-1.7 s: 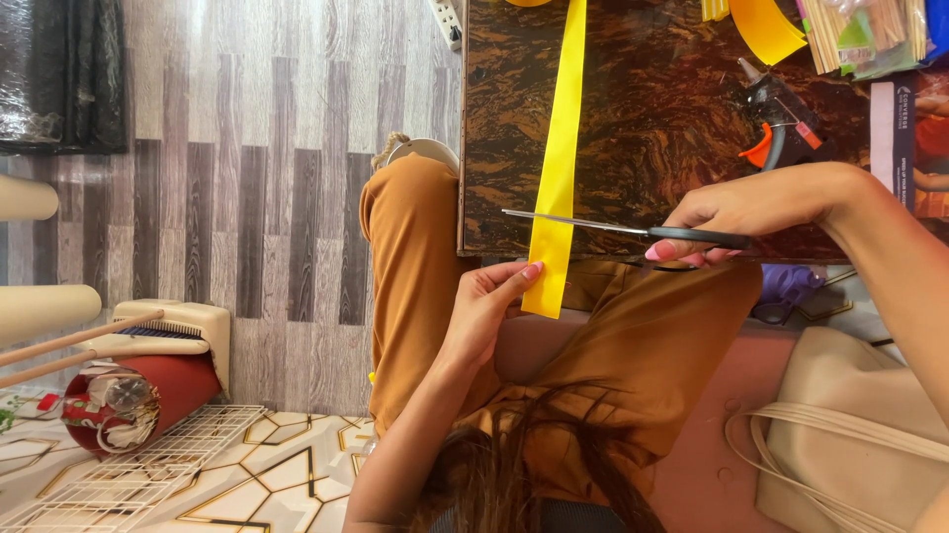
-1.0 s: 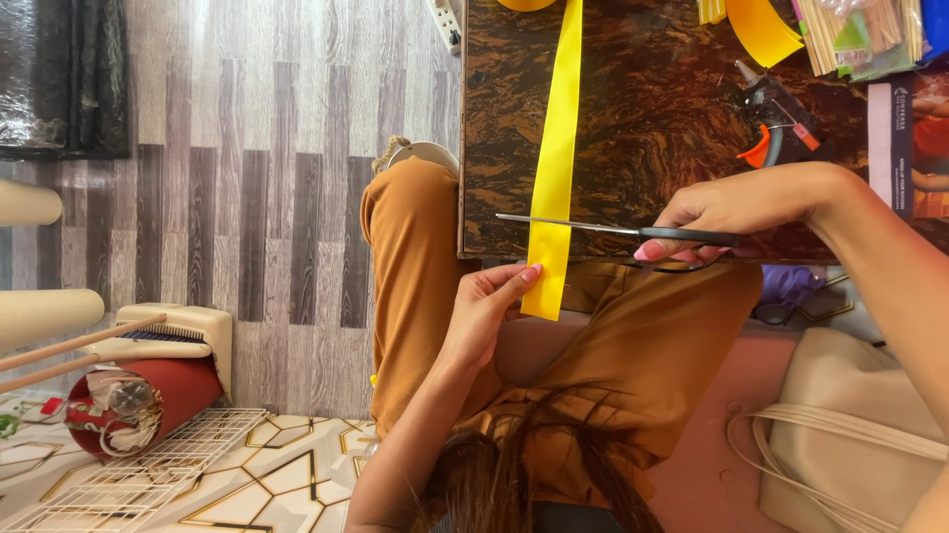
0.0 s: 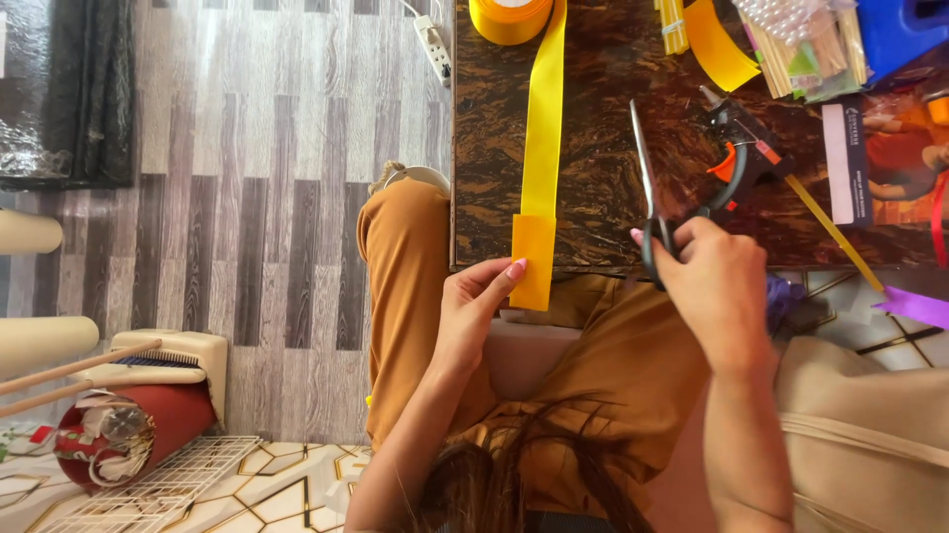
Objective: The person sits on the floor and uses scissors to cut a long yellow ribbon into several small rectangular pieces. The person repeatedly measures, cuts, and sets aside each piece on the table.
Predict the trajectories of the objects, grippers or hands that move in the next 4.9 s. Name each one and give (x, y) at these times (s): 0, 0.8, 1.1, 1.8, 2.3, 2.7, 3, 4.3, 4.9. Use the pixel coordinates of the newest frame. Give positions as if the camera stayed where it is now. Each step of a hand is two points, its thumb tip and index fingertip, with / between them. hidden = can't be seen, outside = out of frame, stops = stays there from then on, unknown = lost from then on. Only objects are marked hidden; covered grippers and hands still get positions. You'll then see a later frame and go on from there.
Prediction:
black-handled scissors: (652, 210) (635, 189) stops
long yellow ribbon on a roll: (544, 118) (544, 118) (544, 118) (502, 178) (502, 175) (501, 170) (506, 165) (564, 157) (564, 162)
short yellow ribbon piece: (532, 262) (584, 277) (625, 283) (424, 115) (397, 1) (438, 44) (430, 1) (556, 279) (554, 283)
left hand: (521, 266)/(532, 263) (571, 282)/(573, 268) (555, 192)/(524, 186) (492, 214)/(435, 183) (468, 253)/(447, 274) (479, 252)/(443, 273) (483, 255)/(443, 271) (529, 301)/(544, 292) (533, 300)/(542, 297)
right hand: (639, 235)/(673, 257) (592, 283)/(593, 282) (631, 292)/(635, 296) (436, 117)/(455, 122) (407, 5)/(417, 9) (449, 42)/(451, 39) (440, 10)/(450, 8) (561, 287)/(565, 290) (559, 290)/(565, 290)

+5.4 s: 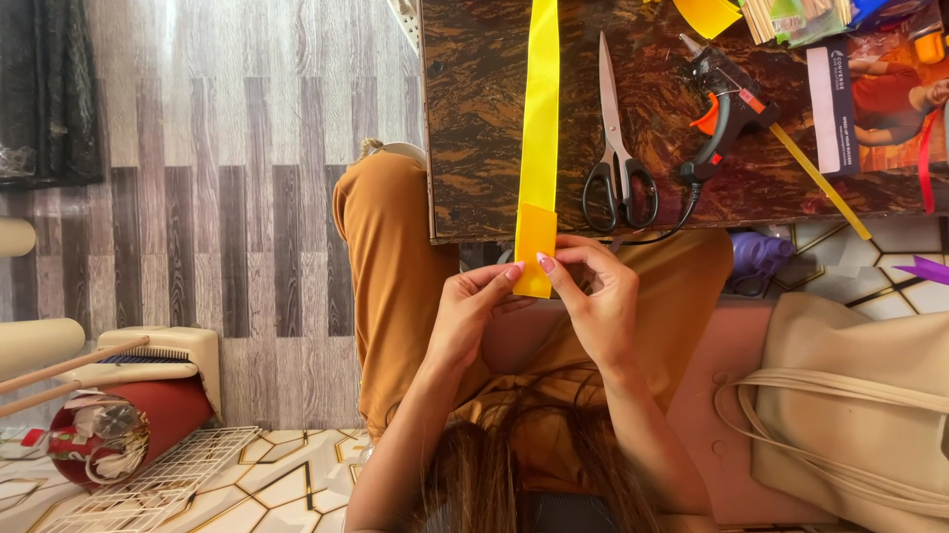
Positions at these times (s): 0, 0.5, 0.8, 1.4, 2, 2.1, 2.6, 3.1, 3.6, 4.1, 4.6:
black-handled scissors: (614, 148) (614, 148) (614, 148) (614, 148) (614, 148) (614, 148) (614, 148) (616, 150) (610, 213) (588, 307) (612, 276)
long yellow ribbon on a roll: (540, 126) (536, 125) (537, 124) (533, 121) (537, 123) (536, 123) (540, 119) (528, 120) (518, 114) (509, 118) (509, 119)
short yellow ribbon piece: (534, 252) (534, 253) (533, 253) (530, 253) (533, 256) (533, 257) (534, 258) (515, 267) (492, 268) (479, 274) (474, 280)
left hand: (515, 269)/(525, 266) (515, 269)/(525, 266) (515, 270)/(523, 267) (516, 270)/(524, 267) (518, 272)/(526, 269) (518, 271)/(527, 269) (534, 235)/(546, 238) (527, 240)/(535, 253) (499, 242)/(508, 251) (487, 249)/(498, 256) (480, 252)/(497, 275)
right hand: (540, 258)/(547, 258) (539, 261)/(546, 261) (555, 255)/(560, 249) (547, 241)/(535, 247) (543, 242)/(539, 252) (543, 242)/(540, 253) (545, 244)/(542, 256) (608, 204)/(647, 190) (610, 266)/(633, 249) (597, 349)/(598, 345) (629, 301)/(652, 311)

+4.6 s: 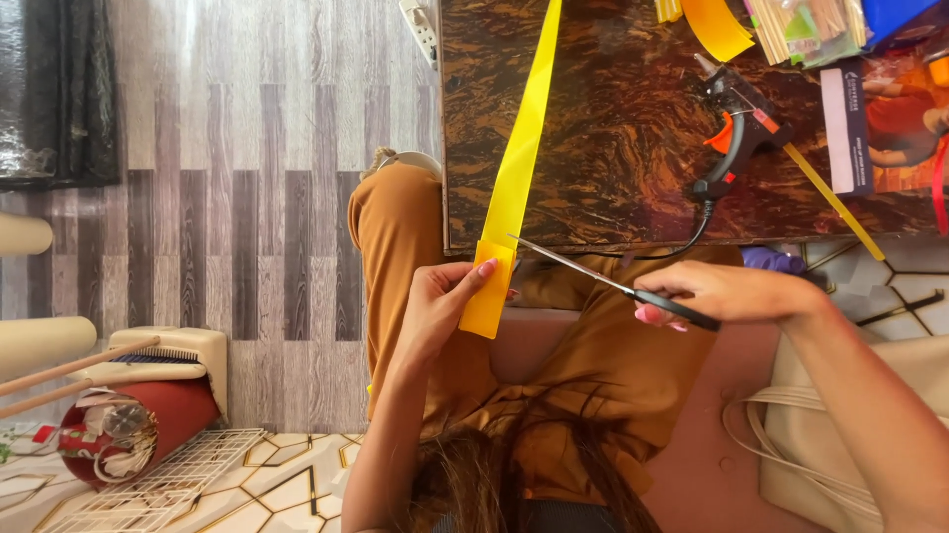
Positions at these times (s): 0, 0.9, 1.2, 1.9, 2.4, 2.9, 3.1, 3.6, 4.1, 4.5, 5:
black-handled scissors: (623, 289) (585, 277) (587, 277) (577, 279) (576, 279) (570, 273) (570, 268) (622, 182) (608, 176) stops
short yellow ribbon piece: (486, 290) (482, 297) (481, 297) (480, 298) (479, 297) (480, 297) (480, 295) (510, 288) (564, 262) (758, 15) (726, 11)
short yellow ribbon piece: hidden hidden hidden hidden hidden hidden hidden (535, 280) (552, 214) (507, 259) (489, 281)
left hand: (493, 263)/(508, 285) (489, 271)/(500, 284) (489, 270)/(500, 284) (486, 271)/(499, 282) (488, 271)/(499, 283) (488, 274)/(500, 284) (487, 276)/(499, 288) (505, 269)/(521, 286) (539, 245)/(563, 248) (500, 242)/(519, 228) (486, 271)/(484, 279)
right hand: (639, 314)/(662, 325) (595, 304)/(626, 305) (599, 305)/(630, 307) (584, 305)/(616, 308) (586, 305)/(615, 309) (577, 298)/(609, 306) (581, 289)/(607, 298) (612, 218)/(653, 231) (573, 255)/(574, 253) (753, 7)/(772, 3) (730, 6)/outside

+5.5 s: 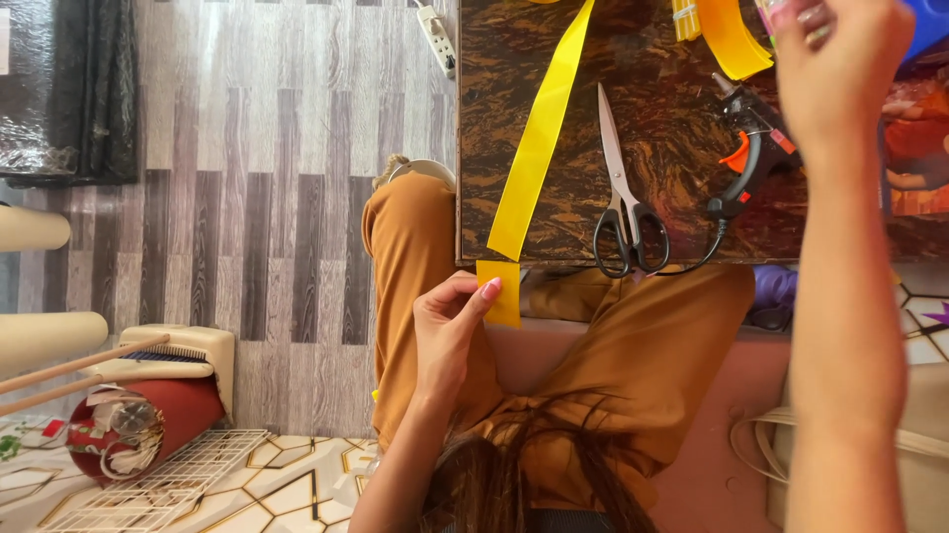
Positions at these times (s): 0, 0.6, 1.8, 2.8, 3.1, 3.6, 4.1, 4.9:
long yellow ribbon on a roll: (540, 130) (540, 130) (558, 174) (570, 163) (575, 164) stops
short yellow ribbon piece: (500, 293) (591, 286) (552, 273) (557, 287) (559, 289) (563, 295) stops
left hand: (497, 287)/(492, 290) (495, 268)/(524, 303) (536, 312)/(546, 323) (554, 298)/(551, 285) (552, 303)/(547, 291) (558, 309)/(554, 298) (561, 283)/(561, 278) (565, 284)/(563, 279)
right hand: (789, 11)/(785, 25) (603, 305)/(603, 309) (559, 280)/(559, 282) (571, 289)/(571, 280) (574, 285)/(571, 286) stops

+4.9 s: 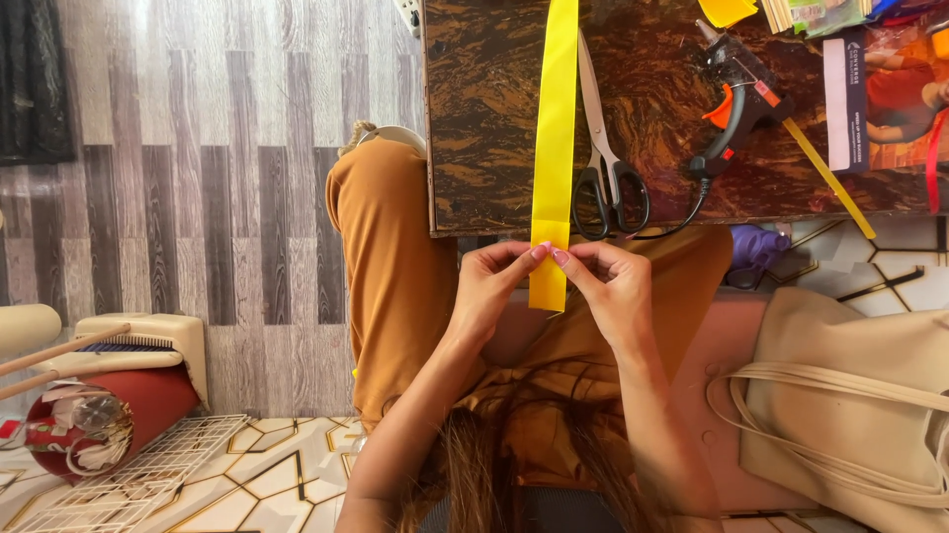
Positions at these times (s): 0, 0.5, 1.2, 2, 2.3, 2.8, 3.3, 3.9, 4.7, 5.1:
black-handled scissors: (601, 150) (601, 151) (602, 218) (561, 24) (603, 105) (601, 350) (566, 313) (542, 300) stops
long yellow ribbon on a roll: (556, 126) (550, 126) (539, 143) (550, 172) (546, 150) (516, 165) (511, 160) stops
short yellow ribbon piece: (549, 266) (542, 271) (518, 290) (529, 335) (506, 323) (457, 318) (452, 315) stops
left hand: (547, 250)/(545, 245) (543, 251)/(539, 249) (518, 271)/(514, 269) (535, 312)/(532, 321) (513, 303)/(512, 311) (467, 302)/(463, 302) (465, 302)/(461, 304) (457, 300)/(456, 302) stops
right hand: (554, 251)/(556, 253) (607, 218)/(633, 198) (610, 268)/(634, 247) (566, 72)/(602, 70) (597, 176)/(584, 164) (605, 402)/(603, 374) (576, 342)/(598, 337) (556, 329)/(586, 324) (555, 328)/(585, 327) (554, 331)/(592, 333)

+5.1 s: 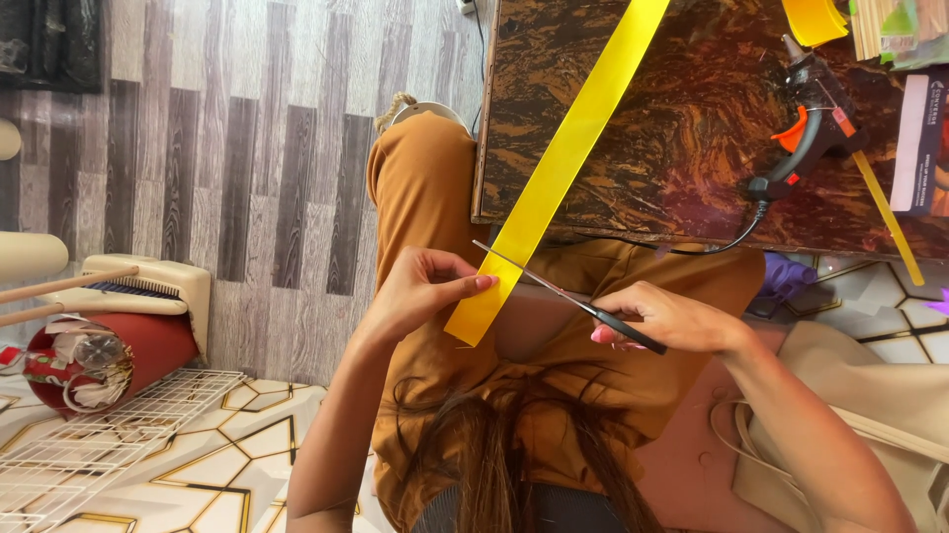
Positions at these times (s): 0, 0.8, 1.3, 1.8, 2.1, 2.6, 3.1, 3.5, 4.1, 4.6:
black-handled scissors: (580, 303) (570, 298) (568, 299) (560, 294) (562, 292) (688, 224) (671, 199) stops
long yellow ribbon on a roll: (569, 151) (559, 149) (557, 151) (557, 151) (556, 152) (578, 122) stops
short yellow ribbon piece: (482, 302) (481, 303) (482, 304) (482, 303) (482, 305) (486, 304) (512, 303) (542, 293) (564, 274) (577, 249)
left hand: (495, 287)/(491, 289) (494, 288)/(489, 290) (493, 288)/(489, 290) (492, 289)/(489, 291) (490, 289)/(488, 291) (494, 286)/(488, 296) (517, 285)/(514, 294) (547, 277)/(540, 274) (519, 259)/(516, 256) (512, 231)/(511, 228)
right hand: (586, 334)/(622, 341) (578, 332)/(610, 333) (571, 334)/(606, 339) (569, 326)/(599, 330) (571, 323)/(603, 333) (683, 272)/(703, 278) (662, 248)/(705, 243) (565, 309)/(566, 295) (574, 282)/(576, 289) (591, 256)/(591, 265)

